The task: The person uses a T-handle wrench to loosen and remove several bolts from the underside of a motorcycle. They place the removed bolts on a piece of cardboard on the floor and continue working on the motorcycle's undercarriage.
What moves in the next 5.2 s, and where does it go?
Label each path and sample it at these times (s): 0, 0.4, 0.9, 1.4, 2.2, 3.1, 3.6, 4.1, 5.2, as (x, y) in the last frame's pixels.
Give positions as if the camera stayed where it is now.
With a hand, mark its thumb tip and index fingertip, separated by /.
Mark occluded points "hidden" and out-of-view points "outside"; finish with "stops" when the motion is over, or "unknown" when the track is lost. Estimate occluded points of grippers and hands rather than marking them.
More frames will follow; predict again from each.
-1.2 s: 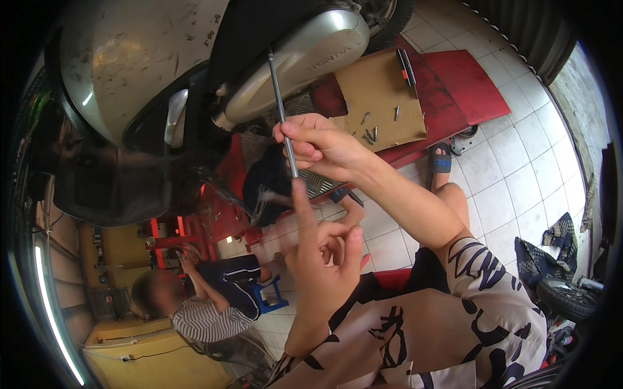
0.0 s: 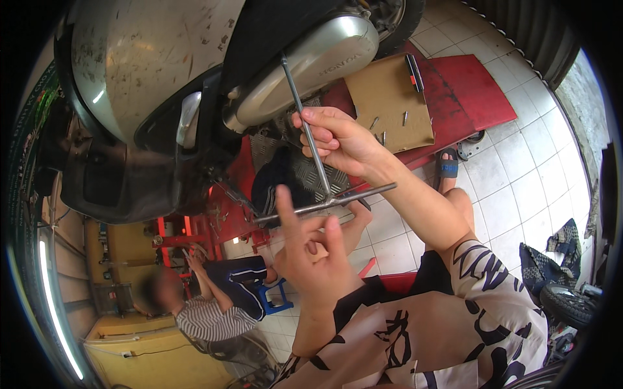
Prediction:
metal T-handle wrench: (307, 130) (303, 134) (305, 133) (303, 129) (304, 131) (308, 133) (307, 132) (311, 131) (421, 94)
left hand: (332, 217)/(287, 189) (321, 208)/(318, 196) (376, 236)/(344, 195) (398, 242)/(345, 191) (370, 232)/(323, 190) (359, 208)/(355, 193) (386, 231)/(351, 188) (367, 231)/(312, 198) (286, 66)/(276, 62)
right hand: (305, 110)/(298, 125) (306, 147)/(310, 171) (304, 128)/(307, 152) (306, 123)/(302, 145) (309, 116)/(301, 132) (309, 145)/(310, 166) (310, 124)/(308, 147) (311, 115)/(307, 136) (431, 99)/(441, 117)

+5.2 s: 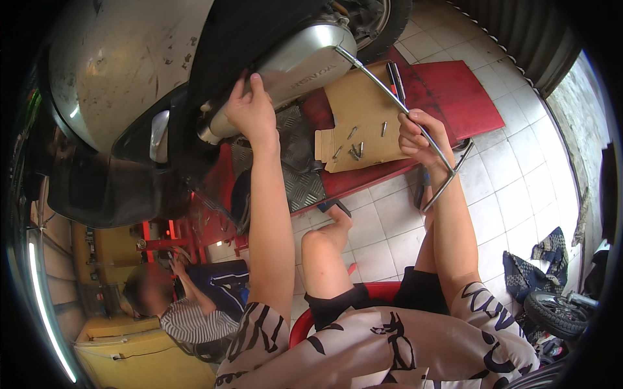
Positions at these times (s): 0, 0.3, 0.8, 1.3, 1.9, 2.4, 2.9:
metal T-handle wrench: (400, 106) (417, 104) (406, 99) (401, 95) (387, 92) (389, 91) (367, 93)
small steel bolt: (249, 74) (246, 71) (342, 128) (347, 148) (341, 148) stops
left hand: (260, 76)/(250, 71) (252, 66)/(247, 68) (347, 137)/(343, 133) (350, 150)/(347, 149) (456, 179)/(436, 185) (433, 176)/(434, 173) (413, 201)/(417, 175)
right hand: (411, 112)/(421, 132) (423, 110)/(431, 128) (404, 92)/(412, 111) (394, 78)/(406, 101) (376, 69)/(381, 91) (409, 95)/(395, 112) (370, 87)/(366, 109)

